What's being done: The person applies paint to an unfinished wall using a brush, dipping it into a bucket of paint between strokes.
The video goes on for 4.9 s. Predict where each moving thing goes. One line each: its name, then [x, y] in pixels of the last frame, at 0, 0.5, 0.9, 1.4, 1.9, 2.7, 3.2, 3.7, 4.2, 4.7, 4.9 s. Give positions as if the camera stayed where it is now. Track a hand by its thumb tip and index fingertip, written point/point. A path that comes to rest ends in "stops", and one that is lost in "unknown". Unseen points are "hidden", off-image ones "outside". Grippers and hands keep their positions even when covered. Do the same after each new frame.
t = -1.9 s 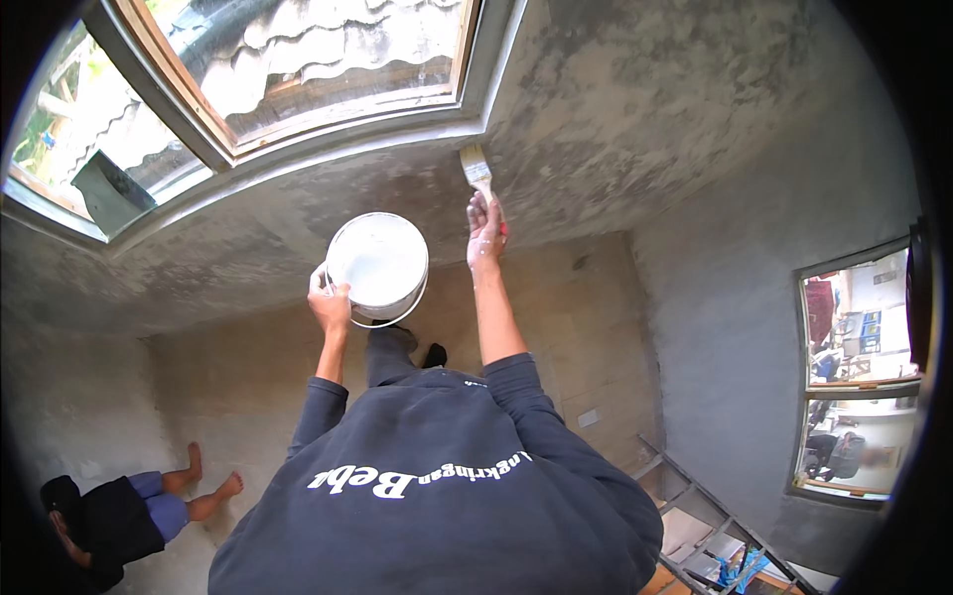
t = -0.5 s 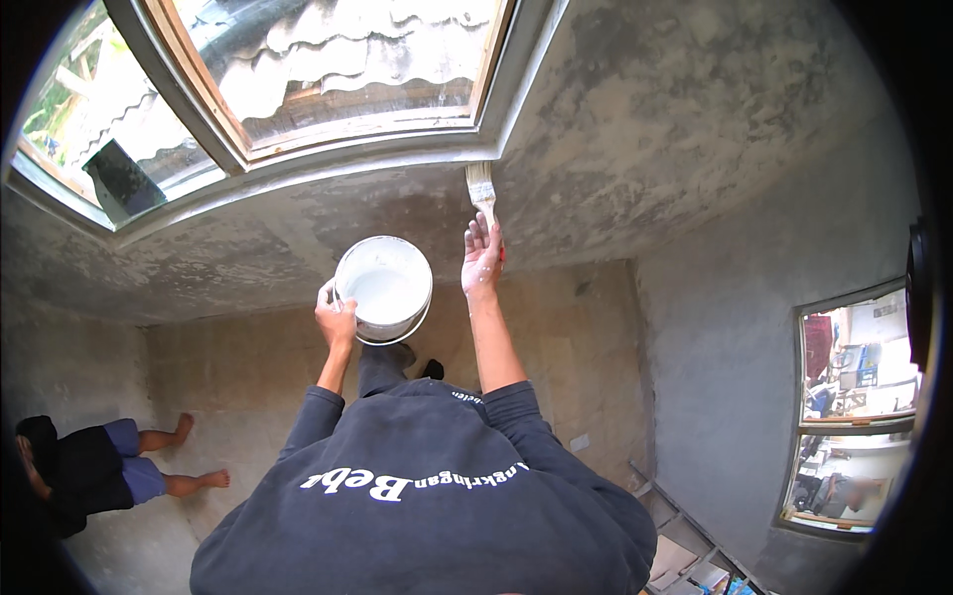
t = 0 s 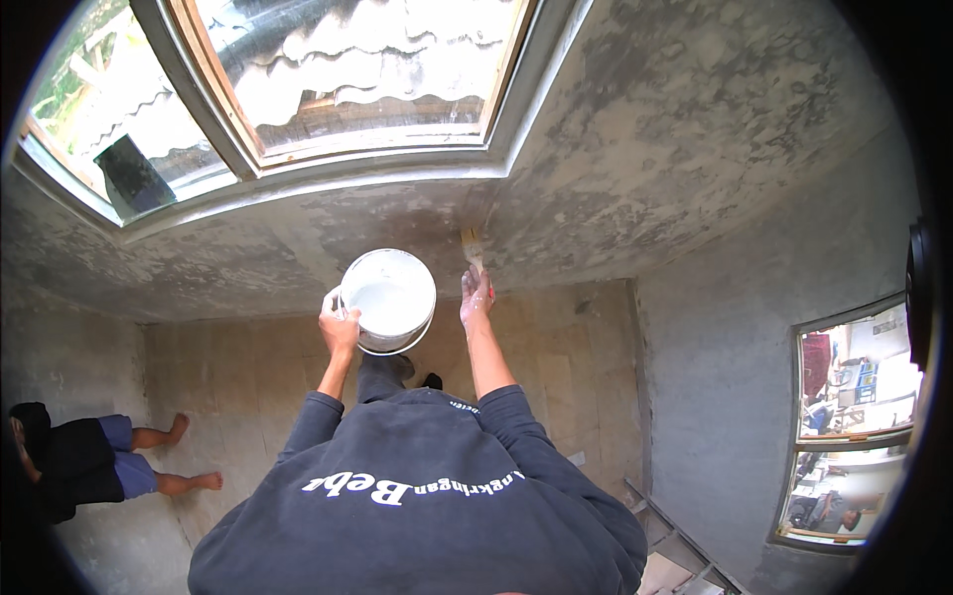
white paint bucket: [389, 300] [382, 300] [384, 302] [385, 303] [389, 296] [391, 291] [384, 299] [381, 299] [386, 290] [375, 305] [369, 310]
paintbrush: [475, 253] [492, 231] [493, 225] [476, 262] [487, 213] [463, 250] [472, 215] [473, 225] [469, 245] [471, 217] [456, 229]
left hand: [353, 309]/[343, 290] [348, 311]/[338, 291] [347, 309]/[338, 289] [350, 312]/[341, 292] [354, 306]/[344, 287] [359, 302]/[344, 283] [351, 307]/[338, 288] [345, 313]/[332, 294] [354, 306]/[339, 288] [346, 323]/[331, 307] [336, 327]/[321, 310]
right hand: [486, 269]/[479, 265] [504, 247]/[495, 238] [507, 254]/[500, 242] [487, 271]/[482, 269] [500, 248]/[492, 234] [473, 258]/[467, 254] [487, 235]/[480, 226] [477, 245]/[476, 237] [478, 253]/[471, 250] [487, 239]/[482, 232] [466, 248]/[465, 245]

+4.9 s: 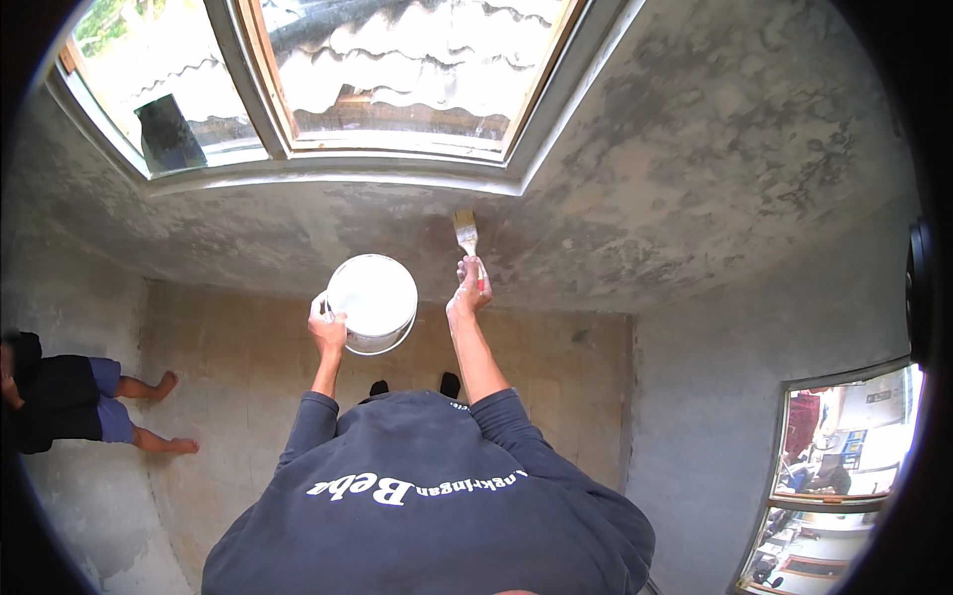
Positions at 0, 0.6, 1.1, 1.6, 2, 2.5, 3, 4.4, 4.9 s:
white paint bucket: [372, 302] [360, 304] [354, 302] [357, 297] [363, 290] [362, 288] stops
paintbrush: [468, 239] [465, 237] [463, 229] [452, 264] [468, 222] [457, 244] [454, 240] [452, 219] [442, 248]
left hand: [339, 313]/[327, 293] [328, 313]/[318, 294] [322, 309]/[312, 289] [324, 301]/[317, 282] [330, 294]/[323, 274] [328, 289]/[321, 270] stops
right hand: [474, 258]/[474, 256] [472, 257]/[467, 249] [465, 254]/[464, 251] [454, 272]/[448, 274] [472, 239]/[467, 239] [460, 262]/[455, 263] [456, 252]/[453, 250] [455, 245]/[450, 239] [443, 264]/[438, 263]

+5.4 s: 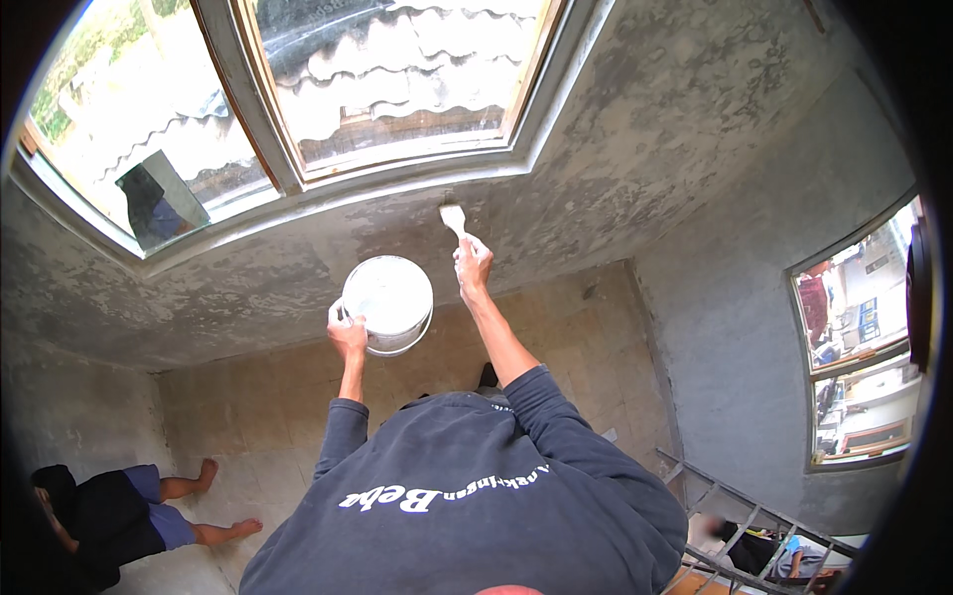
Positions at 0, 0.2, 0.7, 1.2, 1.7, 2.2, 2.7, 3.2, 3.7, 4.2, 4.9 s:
white paint bucket: [387, 303] [388, 303] [386, 304] [384, 307] [385, 309] [374, 310] [378, 306] [376, 306] [379, 314] [377, 317] [364, 306]
paintbrush: [457, 226] [460, 215] [455, 248] [472, 209] [463, 209] [455, 261] [456, 206] [443, 236] [442, 227] [434, 224] [440, 284]
left hand: [358, 316]/[344, 300] [358, 316]/[345, 302] [357, 316]/[343, 302] [355, 318]/[341, 302] [355, 318]/[342, 302] [346, 323]/[332, 308] [351, 322]/[336, 307] [350, 324]/[336, 310] [352, 332]/[336, 318] [353, 337]/[337, 322] [335, 316]/[324, 297]
right hand: [463, 237]/[458, 235] [470, 239]/[464, 234] [462, 259]/[458, 260] [479, 224]/[473, 221] [473, 232]/[466, 227] [460, 264]/[457, 266] [463, 231]/[455, 228] [450, 254]/[443, 256] [449, 241]/[441, 241] [446, 248]/[437, 244] [445, 291]/[441, 294]

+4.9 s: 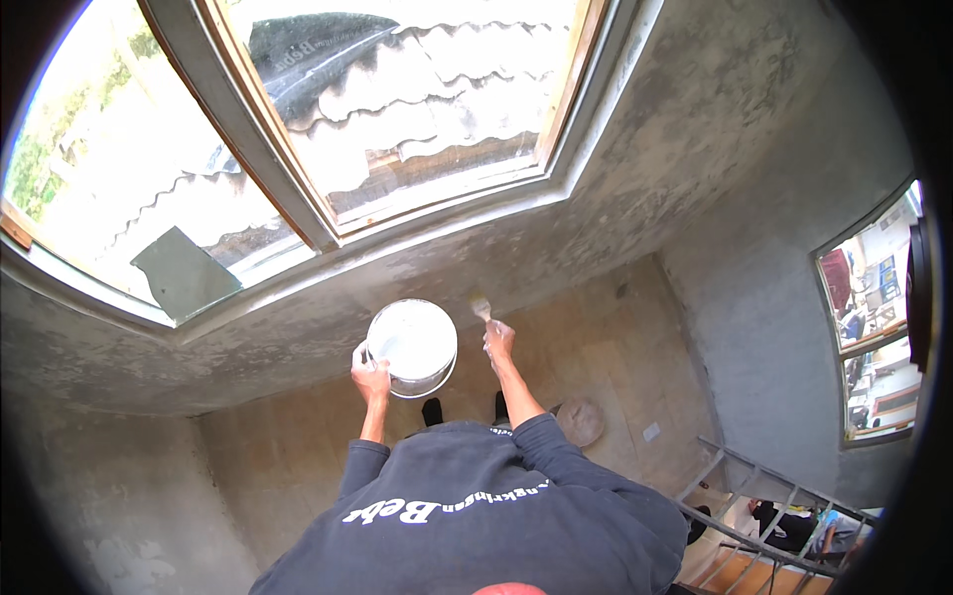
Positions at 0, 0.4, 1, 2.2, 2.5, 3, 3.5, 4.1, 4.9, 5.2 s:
white paint bucket: [412, 347] [401, 343] [402, 338] [378, 354] [374, 355] [378, 358] [366, 374] [356, 367] [341, 360] [346, 361]
paintbrush: [482, 311] [476, 262] [473, 304] [472, 271] [452, 300] [463, 297] [453, 279] [453, 276] [451, 312] [459, 271]
left hand: [385, 361]/[370, 343] [370, 348]/[357, 329] [371, 346]/[359, 325] [348, 362]/[337, 341] [344, 364]/[332, 343] [349, 367]/[337, 347] [336, 388]/[322, 369] [327, 376]/[316, 357] [315, 365]/[306, 345] [316, 366]/[309, 347]
right hand: [488, 319]/[484, 320] [484, 277]/[480, 274] [477, 311]/[476, 311] [473, 299]/[472, 293] [457, 309]/[457, 310] [469, 305]/[464, 311] [462, 296]/[463, 293] [459, 297]/[459, 295] [453, 316]/[458, 315] [464, 299]/[460, 290]

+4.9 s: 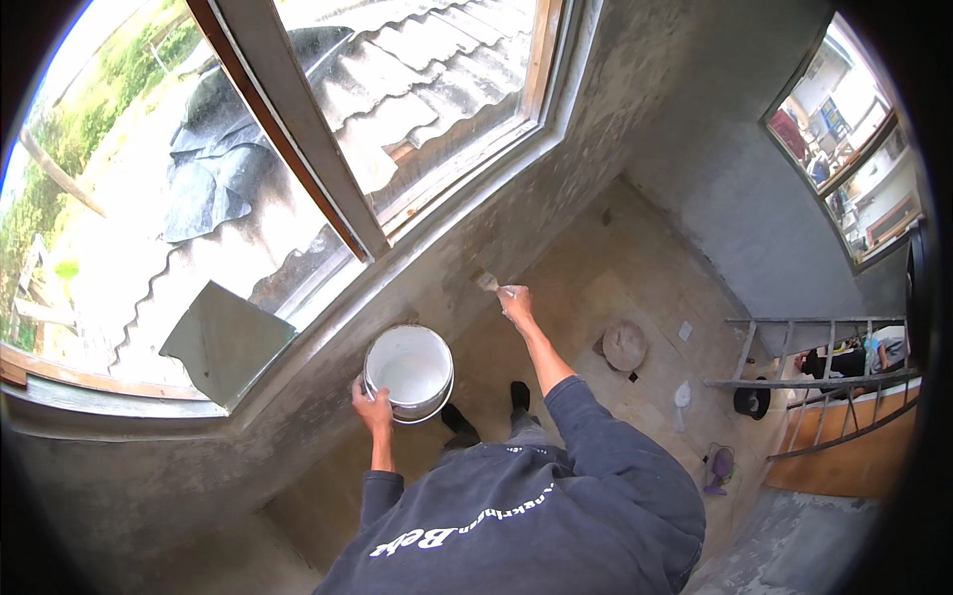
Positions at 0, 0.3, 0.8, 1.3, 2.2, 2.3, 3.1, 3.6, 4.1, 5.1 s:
white paint bucket: [408, 373] [411, 373] [410, 378] [416, 371] [430, 369] [431, 368] [469, 360] [471, 376] [474, 359] [468, 384]
paintbrush: [490, 284] [492, 238] [484, 249] [479, 263] [492, 265] [487, 273] [471, 246] [477, 272] [478, 256] [472, 270]
left hand: [384, 390]/[365, 376] [385, 392]/[368, 377] [386, 395]/[369, 381] [391, 388]/[375, 373] [400, 386]/[384, 366] [402, 387]/[384, 368] [448, 388]/[425, 377] [455, 403]/[431, 393] [453, 390]/[431, 379] [452, 416]/[428, 409]
right hand: [495, 286]/[497, 285] [510, 259]/[499, 256] [502, 272]/[490, 270] [492, 271]/[490, 272] [501, 274]/[504, 273] [495, 273]/[499, 274] [490, 259]/[485, 258] [485, 273]/[485, 285] [491, 267]/[487, 271] [485, 278]/[483, 279]

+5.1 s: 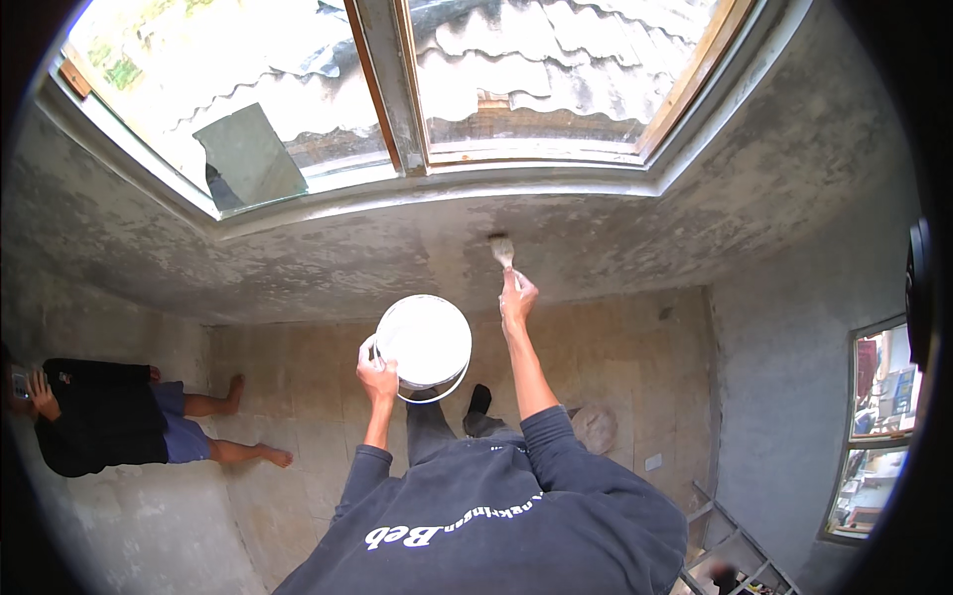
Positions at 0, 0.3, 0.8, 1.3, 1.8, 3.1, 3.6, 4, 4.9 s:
white paint bucket: [423, 345] [426, 348] [427, 351] [421, 342] [415, 343] [426, 336] [434, 335] [443, 325] [486, 311]
paintbrush: [505, 256] [503, 236] [495, 239] [484, 279] [498, 241] [547, 221] [549, 240] [550, 244] [589, 294]
left hand: [388, 359]/[375, 337] [390, 362]/[375, 341] [392, 364]/[378, 342] [387, 357]/[373, 333] [384, 357]/[371, 336] [394, 352]/[378, 330] [400, 349]/[386, 326] [405, 334]/[395, 309] [452, 300]/[455, 277]
right hand: [509, 271]/[509, 272] [508, 259]/[504, 260] [501, 261]/[498, 263] [487, 281]/[483, 291] [499, 262]/[493, 265] [550, 249]/[544, 248] [553, 248]/[546, 256] [554, 260]/[546, 265] [601, 320]/[592, 320]

